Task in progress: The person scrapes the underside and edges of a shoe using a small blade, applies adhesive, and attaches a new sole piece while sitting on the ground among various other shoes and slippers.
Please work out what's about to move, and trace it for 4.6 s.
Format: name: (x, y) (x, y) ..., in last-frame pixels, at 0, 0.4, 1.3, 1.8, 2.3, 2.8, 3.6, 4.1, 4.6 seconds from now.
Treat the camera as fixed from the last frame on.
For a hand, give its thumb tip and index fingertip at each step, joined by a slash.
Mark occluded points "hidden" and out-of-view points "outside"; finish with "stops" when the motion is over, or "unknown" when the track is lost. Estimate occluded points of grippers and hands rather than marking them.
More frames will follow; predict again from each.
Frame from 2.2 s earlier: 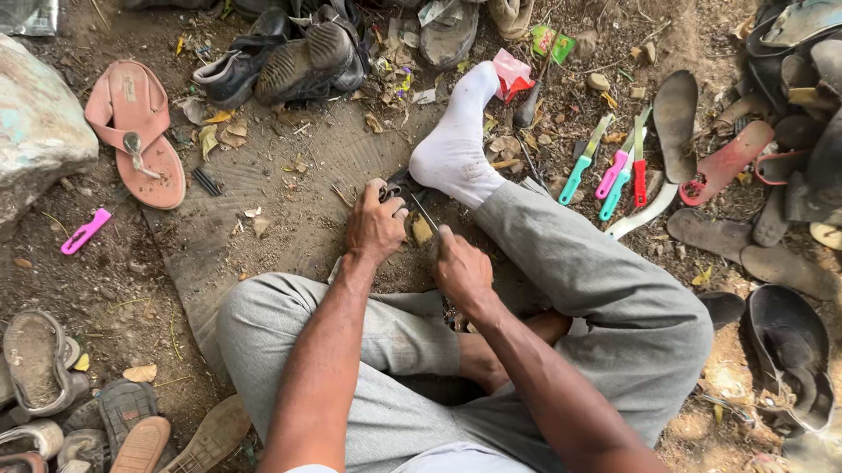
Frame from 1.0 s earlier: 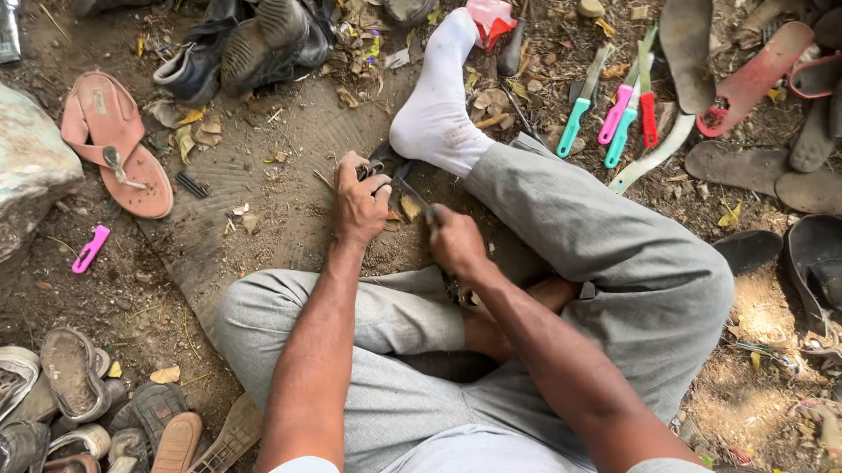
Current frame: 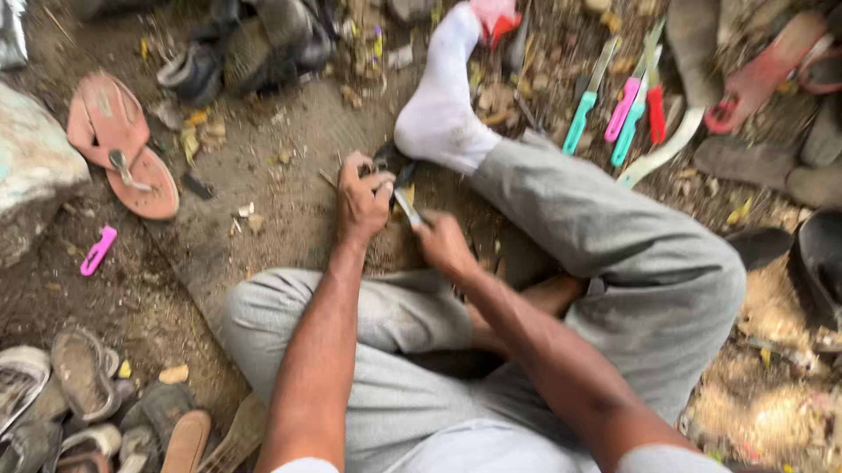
blue-handled knife: (412, 214) (406, 212) (412, 243) (439, 258) (445, 212) (456, 200) (468, 193) (463, 207) (443, 209)
worn black shoe: (391, 168) (389, 164) (396, 180) (391, 183) (394, 172) (407, 171) (414, 171) (419, 195) (422, 196)
left hand: (387, 183)/(388, 176) (386, 185)/(388, 178) (386, 176)/(386, 161) (371, 189)/(381, 166) (389, 202)/(377, 192) (420, 192)/(403, 192) (427, 196)/(416, 188) (416, 151)/(414, 158) (411, 154)/(417, 165)
right hand: (414, 222)/(413, 219) (409, 229)/(411, 231) (414, 242)/(414, 237) (430, 258)/(431, 247) (448, 227)/(449, 218) (460, 219)/(459, 210) (469, 213)/(466, 208) (468, 219)/(470, 216) (447, 215)/(445, 215)

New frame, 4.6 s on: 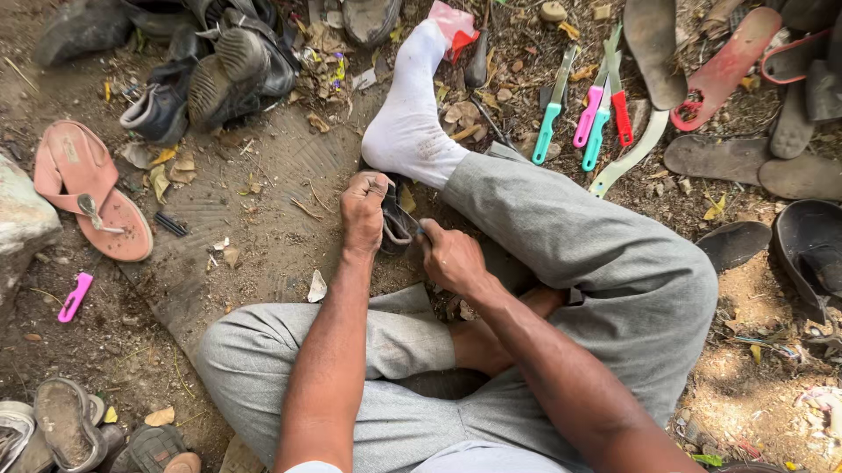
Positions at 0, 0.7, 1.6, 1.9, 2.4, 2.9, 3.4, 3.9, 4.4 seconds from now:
blue-handled knife: (418, 230) (424, 271) (436, 261) (442, 268) (453, 270) (448, 265) (460, 239) stops
worn black shoe: (396, 218) (392, 219) (411, 229) (399, 196) (409, 193) (420, 209) (385, 218) (384, 217) (377, 227)
left hand: (382, 177)/(389, 188) (371, 175)/(386, 188) (433, 206)/(416, 187) (442, 251)/(436, 240) (466, 234)/(455, 229) (438, 252)/(439, 233) (448, 232)/(435, 219) (454, 215)/(436, 209) (449, 208)/(433, 211)
right hand: (422, 236)/(421, 236) (428, 279)/(426, 268) (439, 268)/(439, 266) (443, 274)/(440, 280) (450, 279)/(447, 290) (449, 269)/(444, 278) (463, 245)/(463, 240) (461, 250)/(465, 249) (462, 248)/(463, 249)

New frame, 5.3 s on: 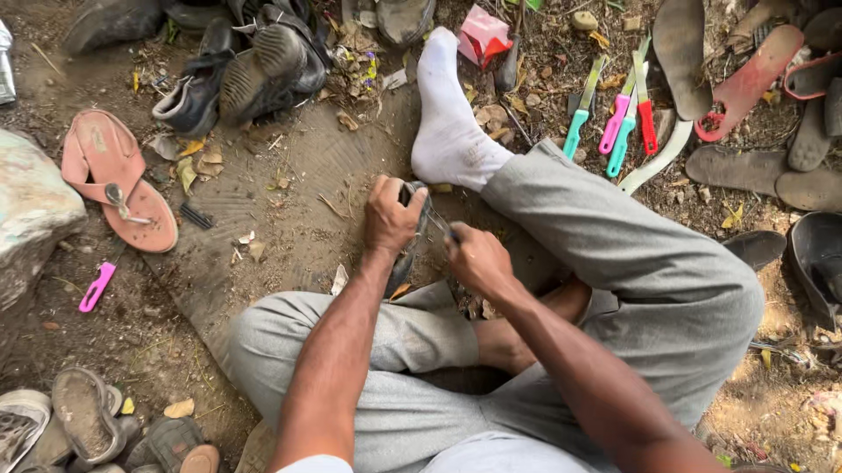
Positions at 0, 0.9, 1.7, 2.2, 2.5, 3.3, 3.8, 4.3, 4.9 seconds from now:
blue-handled knife: (445, 230) (435, 233) (445, 265) (440, 258) (437, 252) (439, 256) (443, 263) stops
worn black shoe: (407, 239) (407, 236) (404, 237) (398, 200) (396, 197) (402, 228) (402, 221) (402, 205) (400, 205)
left hand: (423, 189)/(406, 198) (416, 179)/(399, 187) (402, 168)/(391, 177) (417, 201)/(387, 193) (414, 198)/(385, 186) (391, 194)/(379, 190) (391, 186)/(381, 182) (388, 172)/(381, 166) (416, 215)/(403, 211)
right hand: (449, 239)/(448, 239) (431, 235)/(433, 230) (449, 282)/(450, 268) (443, 272)/(447, 263) (439, 263)/(444, 257) (438, 261)/(440, 252) (447, 277)/(447, 260) (443, 267)/(446, 256) (455, 267)/(457, 257)

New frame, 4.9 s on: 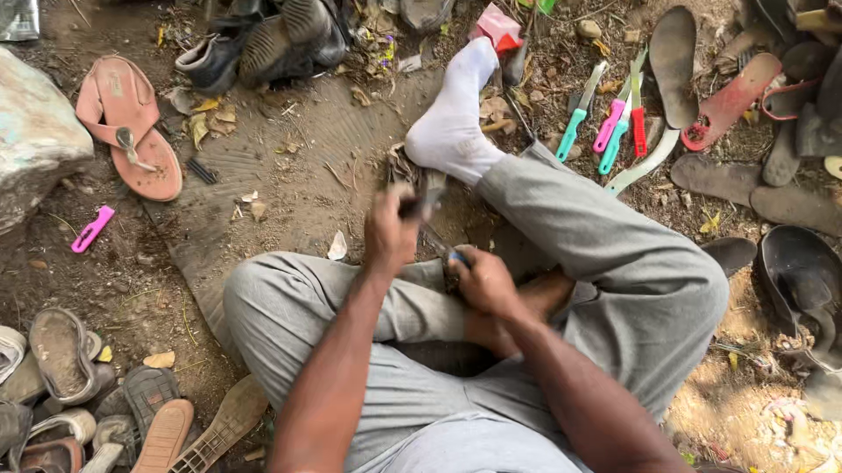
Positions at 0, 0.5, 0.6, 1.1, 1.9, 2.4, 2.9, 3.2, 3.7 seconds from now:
blue-handled knife: (446, 248) (391, 177) (380, 165) outside (514, 228) (457, 231) (453, 259) (445, 244) (438, 249)
worn black shoe: (409, 191) (399, 225) (395, 223) (397, 204) (425, 167) (423, 162) (423, 174) (419, 176) (424, 184)
dark sole piece: hidden (380, 213) (373, 211) (515, 13) hidden hidden hidden hidden hidden
left hand: (424, 202)/(412, 197) (390, 257)/(409, 246) (388, 258)/(405, 244) (403, 233)/(384, 202) (438, 199)/(419, 201) (433, 191)/(424, 200) (433, 190)/(428, 193) (430, 187)/(431, 193) (421, 190)/(429, 186)
right hand: (455, 258)/(456, 250) (393, 208)/(416, 194) (394, 185)/(404, 184) (526, 14)/(524, 18) (522, 242)/(513, 245) (462, 232)/(463, 238) (459, 259)/(460, 269) (446, 249)/(449, 267) (431, 247)/(429, 262)

